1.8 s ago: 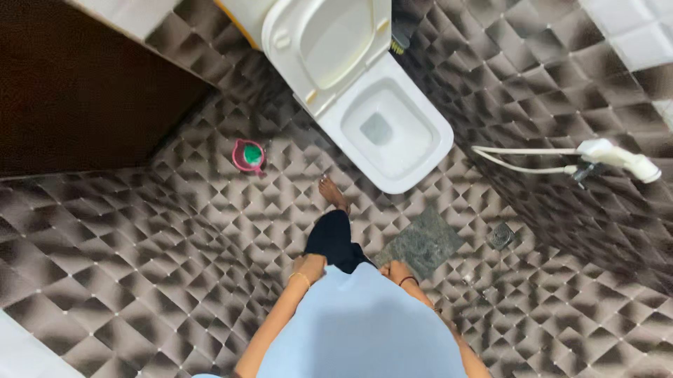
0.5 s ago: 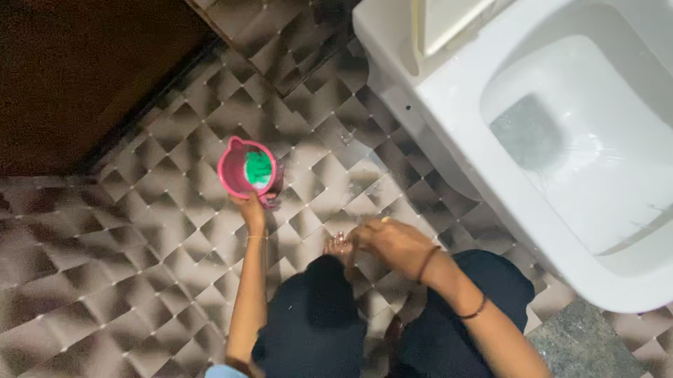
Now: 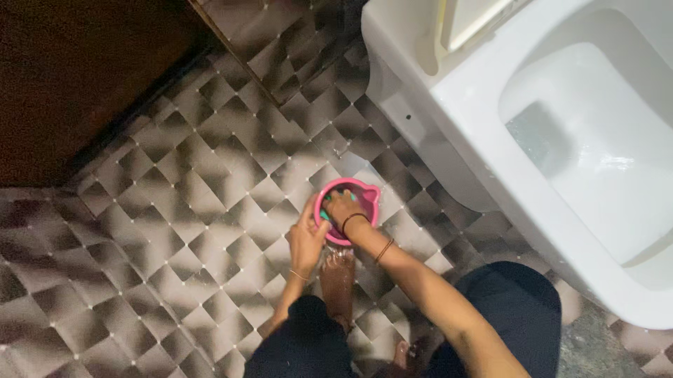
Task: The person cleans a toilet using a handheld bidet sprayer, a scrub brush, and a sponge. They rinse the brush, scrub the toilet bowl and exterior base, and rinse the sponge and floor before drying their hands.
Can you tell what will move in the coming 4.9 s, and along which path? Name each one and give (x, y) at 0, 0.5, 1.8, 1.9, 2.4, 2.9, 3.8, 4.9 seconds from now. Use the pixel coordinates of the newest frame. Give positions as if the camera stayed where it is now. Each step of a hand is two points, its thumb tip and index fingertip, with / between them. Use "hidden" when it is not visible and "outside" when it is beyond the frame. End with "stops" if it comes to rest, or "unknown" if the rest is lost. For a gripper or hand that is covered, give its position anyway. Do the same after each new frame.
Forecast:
pink plastic mug: (346, 211) (366, 208) (333, 210) (333, 205) (332, 210) (336, 208) (338, 218) (335, 219)
green scrubbing cloth: (330, 208) (356, 210) (437, 132) (441, 119) (455, 104) (403, 122) (455, 128) (429, 106)
left hand: (323, 221)/(312, 193) (344, 209)/(337, 184) (325, 248)/(314, 246) (325, 247)/(315, 245) (330, 248)/(319, 245) (331, 248)/(318, 246) (335, 255)/(327, 254) (336, 256)/(328, 257)
right hand: (334, 218)/(326, 207) (346, 219)/(343, 199) (428, 132)/(431, 120) (427, 124)/(430, 113) (471, 95)/(479, 95) (409, 120)/(419, 107) (431, 143)/(429, 122) (421, 113)/(420, 105)

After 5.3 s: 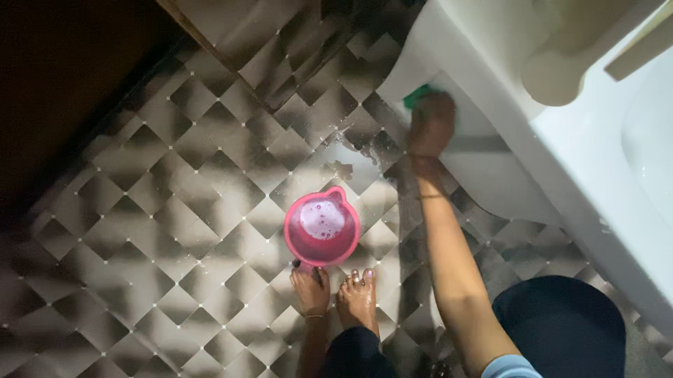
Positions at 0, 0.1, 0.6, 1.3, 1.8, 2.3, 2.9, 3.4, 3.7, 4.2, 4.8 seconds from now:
pink plastic mug: (322, 229) (320, 230) (319, 223) (333, 226) (333, 225) (336, 237) (341, 239) (339, 242) (337, 245) (342, 244) (346, 247)
green scrubbing cloth: (420, 98) (433, 91) (370, 106) (350, 116) (320, 225) (359, 113) (387, 124) (402, 109) (392, 117) (394, 111) (401, 156)
left hand: (321, 267)/(307, 265) (319, 265)/(308, 263) (320, 264)/(310, 262) (330, 271)/(323, 274) (331, 269)/(322, 273) (331, 276)/(322, 278) (336, 281)/(324, 276) (336, 280)/(327, 276) (336, 282)/(321, 278) (338, 282)/(322, 279) (343, 283)/(329, 280)
right hand: (418, 104)/(420, 98) (420, 104)/(423, 94) (367, 132)/(357, 123) (357, 127)/(350, 117) (327, 229)/(302, 219) (376, 148)/(345, 115) (379, 142)/(373, 133) (404, 120)/(410, 100) (396, 113)/(403, 99) (404, 98)/(413, 100) (407, 145)/(419, 141)

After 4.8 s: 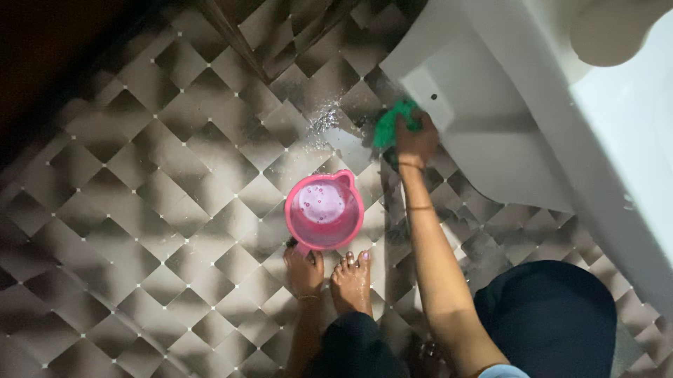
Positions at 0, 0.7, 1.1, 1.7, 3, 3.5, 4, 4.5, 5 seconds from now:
pink plastic mug: (324, 212) (317, 216) (315, 210) (314, 217) (308, 219) (305, 224) (303, 227) (298, 224) (304, 217)
green scrubbing cloth: (394, 123) (409, 88) (483, 76) (478, 107) (316, 207) (370, 106) (399, 151) (456, 236) (315, 209)
left hand: (317, 248)/(303, 244) (313, 253)/(298, 245) (308, 252)/(297, 248) (307, 254)/(291, 247) (300, 257)/(284, 249) (293, 260)/(277, 252) (293, 261)/(278, 253) (291, 263)/(272, 252) (290, 263)/(277, 263)
right hand: (403, 112)/(415, 110) (414, 75)/(416, 82) (479, 73)/(472, 75) (481, 115)/(485, 106) (341, 227)/(316, 219) (377, 126)/(375, 116) (402, 166)/(404, 155) (450, 247)/(455, 235) (314, 234)/(311, 217)

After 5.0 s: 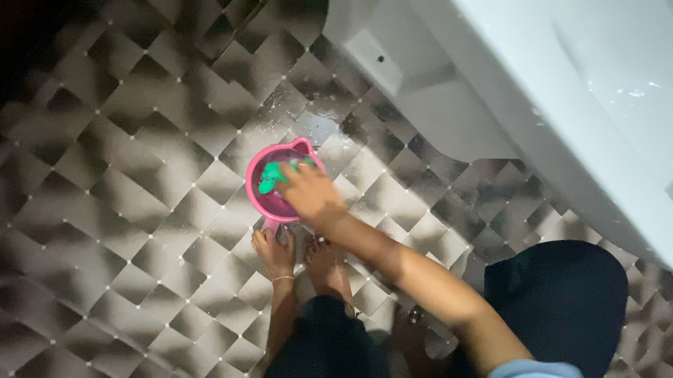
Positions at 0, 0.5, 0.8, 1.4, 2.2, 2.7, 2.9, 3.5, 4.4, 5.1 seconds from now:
pink plastic mug: (285, 183) (293, 185) (291, 188) (292, 194) (288, 200) (289, 198) (291, 198) (296, 200) (293, 192) (304, 191)
green scrubbing cloth: (277, 175) (345, 177) (491, 168) (445, 116) (452, 155) (456, 176) (471, 175) (371, 118) (290, 184) (368, 28)
right hand: (285, 201)/(275, 185) (354, 190)/(356, 167) (477, 166)/(518, 169) (447, 129)/(460, 124) (505, 183)/(519, 177) (477, 174)/(502, 182) (488, 158)/(514, 162) (389, 128)/(394, 116) (279, 201)/(265, 192) (365, 64)/(353, 53)

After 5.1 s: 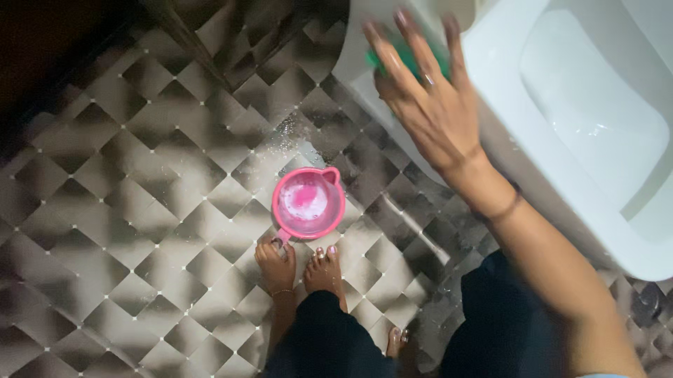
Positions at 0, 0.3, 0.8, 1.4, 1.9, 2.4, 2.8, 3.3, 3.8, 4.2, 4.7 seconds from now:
green scrubbing cloth: (408, 61) (537, 205) (498, 148) (454, 145) (492, 184) (524, 217) (546, 240) (325, 177) (305, 192) (299, 207) (434, 157)
left hand: (286, 240)/(272, 237) (286, 238)/(274, 238) (282, 235)/(271, 236) (283, 235)/(272, 234) (286, 234)/(270, 231) (278, 238)/(260, 229) (274, 239)/(261, 237) (285, 240)/(267, 234) (281, 247)/(268, 244) (277, 242)/(259, 240) (264, 248)/(251, 251)
right hand: (401, 87)/(393, 77) (520, 184)/(495, 165) (484, 141)/(527, 122) (450, 125)/(451, 102) (343, 18)/outside (409, 54)/(396, 8) (521, 234)/(535, 224) (337, 185)/(325, 169) (304, 208)/(306, 201) (305, 210)/(302, 184) (498, 184)/(481, 162)

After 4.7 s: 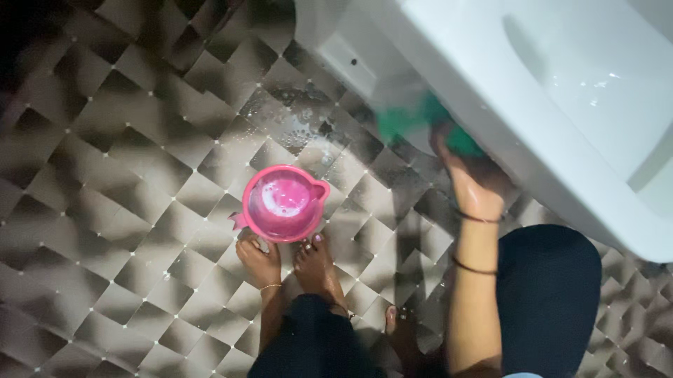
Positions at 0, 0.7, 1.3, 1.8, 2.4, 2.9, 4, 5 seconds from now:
pink plastic mug: (283, 204) (283, 204) (283, 204) (283, 204) (283, 204) (283, 204) (283, 196) (287, 171)
green scrubbing cloth: (431, 124) (457, 161) (458, 179) (501, 171) (505, 169) (485, 192) (281, 207) (474, 201)
left hand: (268, 237)/(256, 241) (263, 237)/(252, 241) (279, 253)/(247, 269) (575, 217)/outside (597, 232)/outside (511, 287)/(543, 236) (267, 226)/(249, 216) (275, 186)/(263, 170)
right hand: (511, 149)/(490, 124) (522, 169)/(488, 142) (508, 206)/(487, 183) (539, 189)/(501, 170) (527, 168)/(525, 140) (490, 194)/(497, 153) (296, 218)/(277, 207) (523, 199)/(506, 171)

